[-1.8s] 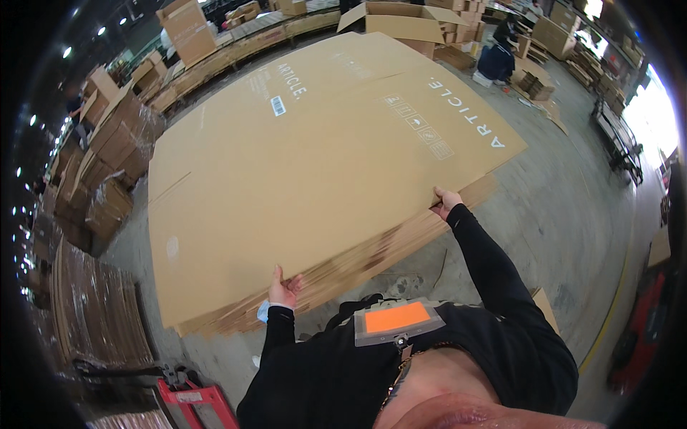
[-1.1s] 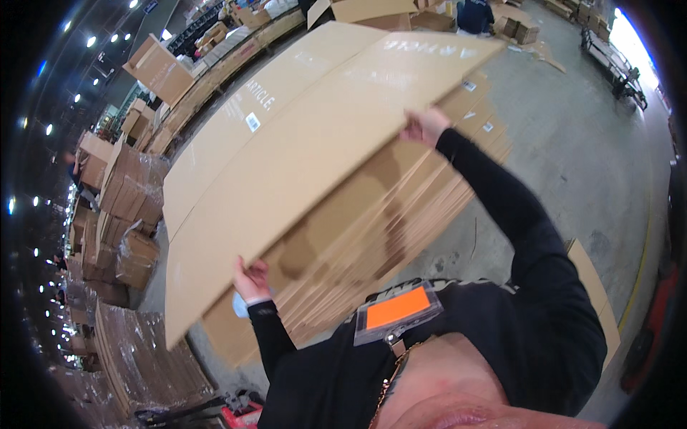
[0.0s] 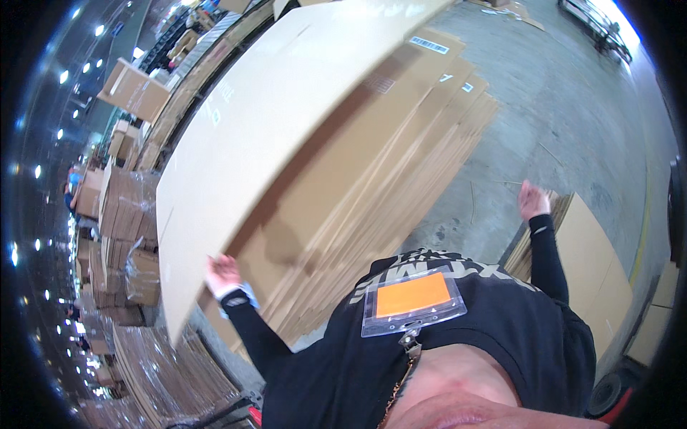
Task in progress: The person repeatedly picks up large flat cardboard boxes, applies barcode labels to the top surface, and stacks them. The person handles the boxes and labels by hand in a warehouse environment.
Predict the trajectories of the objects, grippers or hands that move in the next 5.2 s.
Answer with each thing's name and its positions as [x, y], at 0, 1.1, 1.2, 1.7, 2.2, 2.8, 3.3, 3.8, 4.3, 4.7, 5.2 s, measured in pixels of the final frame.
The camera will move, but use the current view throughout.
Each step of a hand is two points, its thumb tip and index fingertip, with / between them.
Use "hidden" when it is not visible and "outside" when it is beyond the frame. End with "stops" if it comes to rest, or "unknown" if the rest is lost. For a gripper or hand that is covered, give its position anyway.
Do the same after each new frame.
large flattened cardboard box: [252, 123] [583, 221] [583, 221] [583, 221] [583, 221] [583, 221] hidden hidden hidden hidden hidden
white label backing sheet: hidden hidden hidden [413, 371] [413, 371] [413, 371] [409, 385] [403, 383] [402, 384] [401, 381] [402, 391]
white barcode label: hidden hidden hidden hidden hidden hidden hidden hidden [399, 360] [376, 354] [374, 361]
left hand: [200, 258]/[207, 260] [426, 201]/[420, 206] [478, 193]/[472, 197] [521, 263]/[522, 255] [575, 286]/[575, 278] [482, 357]/[486, 348] [406, 370]/[412, 365] [406, 367]/[405, 364] [405, 366]/[404, 363] [410, 367]/[412, 362] [376, 364]/[385, 356]
right hand: [528, 183]/[522, 178] [483, 325]/[479, 324] [469, 364]/[465, 363] [433, 367]/[429, 365] [439, 323]/[436, 319] [402, 301]/[403, 296] [387, 359]/[387, 358] [401, 367]/[398, 364] [399, 363]/[398, 360] [367, 349]/[366, 346] [371, 359]/[366, 359]

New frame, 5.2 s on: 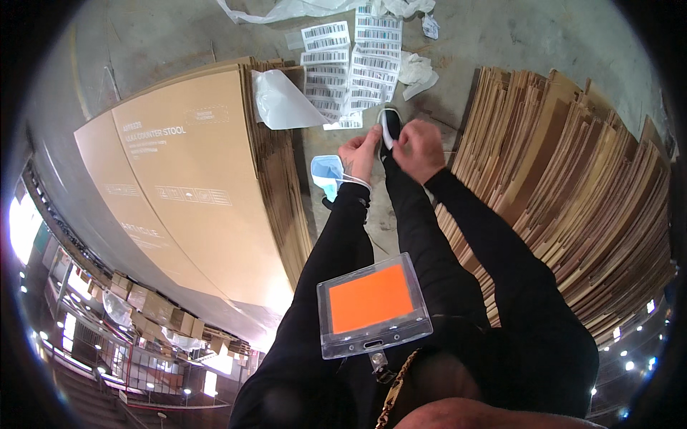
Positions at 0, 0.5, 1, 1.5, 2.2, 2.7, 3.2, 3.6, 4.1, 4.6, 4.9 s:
white barcode label: [386, 131] [335, 135] [290, 148] [235, 162] [191, 140] [207, 137] [220, 122] [215, 117] stops
left hand: [378, 129]/[372, 139] [339, 151]/[338, 148] [298, 172]/[299, 164] [237, 180]/[238, 172] [195, 143]/[202, 137] [201, 135]/[208, 131] [204, 124]/[201, 123] [200, 116]/[197, 118] [198, 114]/[195, 116] stops
right hand: [398, 142]/[406, 139] [368, 134]/[380, 127] [288, 106]/[299, 94] [248, 131]/[253, 128] [216, 117]/[222, 112] [226, 117]/[230, 113] [249, 109]/[256, 109] stops

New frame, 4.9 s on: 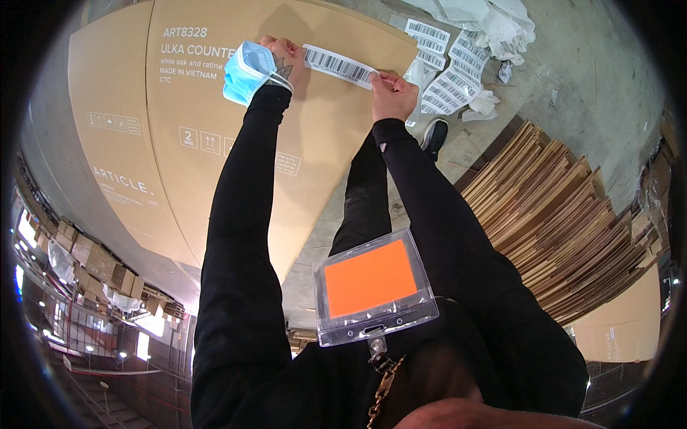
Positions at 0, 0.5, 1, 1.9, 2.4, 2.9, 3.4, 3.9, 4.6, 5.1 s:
white label backing sheet: [419, 77] [419, 77] [419, 77] [419, 77] [419, 77] [419, 77] [367, 81] [379, 88] [391, 88] [385, 86]
white barcode label: hidden hidden hidden hidden hidden hidden hidden [413, 102] [436, 106] [431, 116]
left hand: [304, 50]/[294, 52] [304, 50]/[293, 52] [301, 50]/[278, 45] [302, 66]/[273, 36] [366, 127]/[319, 99] [392, 137]/[355, 117] [404, 105]/[379, 111] [411, 121]/[409, 117] [421, 129]/[420, 127] [422, 130]/[423, 129]
right hand: [370, 75]/[376, 78] [369, 74]/[379, 77] [401, 73]/[414, 83] [469, 153]/[468, 156] [429, 166]/[428, 166] [449, 132]/[448, 134] [429, 128]/[430, 119] [437, 132]/[436, 125] stops

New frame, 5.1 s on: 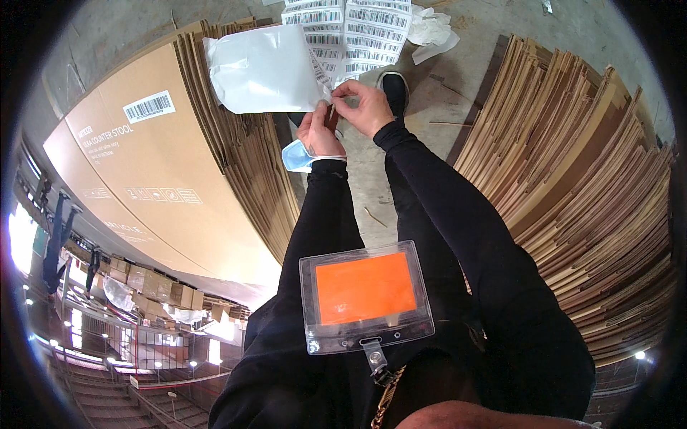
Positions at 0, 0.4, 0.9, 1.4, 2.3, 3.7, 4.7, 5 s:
white label backing sheet: [263, 71] [276, 76] [293, 69] [293, 69] [293, 69] hidden hidden hidden
white barcode label: [324, 80] [357, 68] [422, 86] [291, 269] [213, 364] [183, 342] [156, 249] [150, 233]
left hand: [318, 103]/[322, 102] [318, 108]/[323, 108] [345, 150]/[320, 135] [264, 319]/[258, 320] [197, 356]/[196, 355] [191, 336]/[193, 328] [171, 256]/[175, 252] [157, 244]/[160, 244]
right hand: [332, 100]/[336, 93] [376, 51]/[376, 48] [429, 67]/[437, 61] [273, 265]/[271, 253] [198, 363]/[190, 363] [175, 352]/[172, 351] [145, 249]/[143, 242] [136, 234]/[133, 229]

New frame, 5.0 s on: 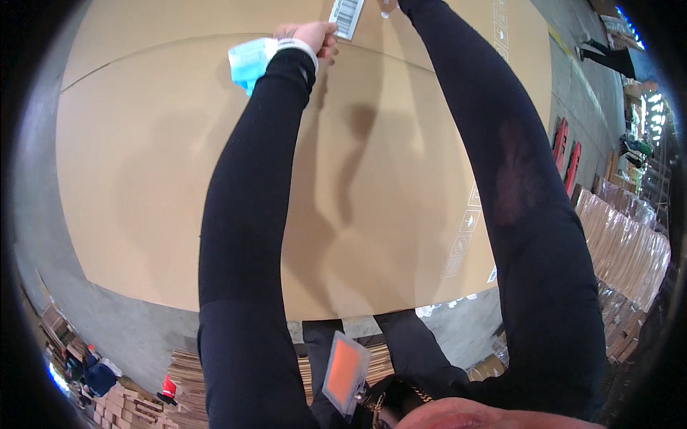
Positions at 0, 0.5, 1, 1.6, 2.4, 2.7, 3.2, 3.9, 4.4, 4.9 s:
white barcode label: [493, 275] [493, 275] [493, 275] [493, 275] [493, 275] [493, 275] [493, 275] [493, 275] [493, 275] [503, 254]
white barcode label: [348, 13] [328, 7] [325, 6] [326, 6] [342, 11] outside [326, 10] [324, 0] outside outside
left hand: [335, 23]/[329, 32] [319, 17]/[313, 23] [316, 12]/[309, 21] [321, 15]/[314, 23] [336, 20]/[330, 29] [320, 13]/[318, 26] [311, 8]/[313, 22] [296, 1]/[303, 19] [323, 373]/[328, 383] [253, 389]/[251, 391]
right hand: outside outside outside outside outside [317, 26]/outside outside [317, 22]/outside [370, 340]/[367, 333] [438, 276]/[437, 271]

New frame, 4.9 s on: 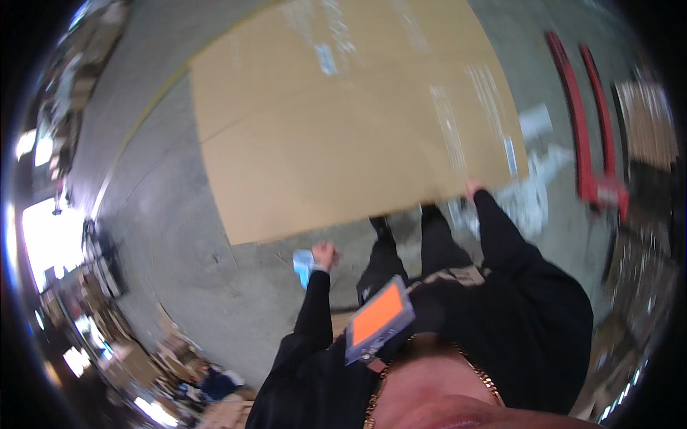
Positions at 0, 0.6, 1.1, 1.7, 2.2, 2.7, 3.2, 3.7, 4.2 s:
large flattened cardboard box: [349, 113] [358, 120] [361, 103] [355, 86] [306, 63] [266, 56] outside [308, 22] [343, 96]
white barcode label: [511, 157] [508, 164] [540, 162] hidden hidden hidden hidden hidden hidden
left hand: [334, 240]/[334, 247] [335, 295]/[336, 302] [364, 279]/[340, 254] [295, 247]/[293, 240] unknown
right hand: [461, 183]/[463, 182] [436, 191]/[427, 192] [438, 192]/[435, 194] [534, 197]/[532, 208] unknown

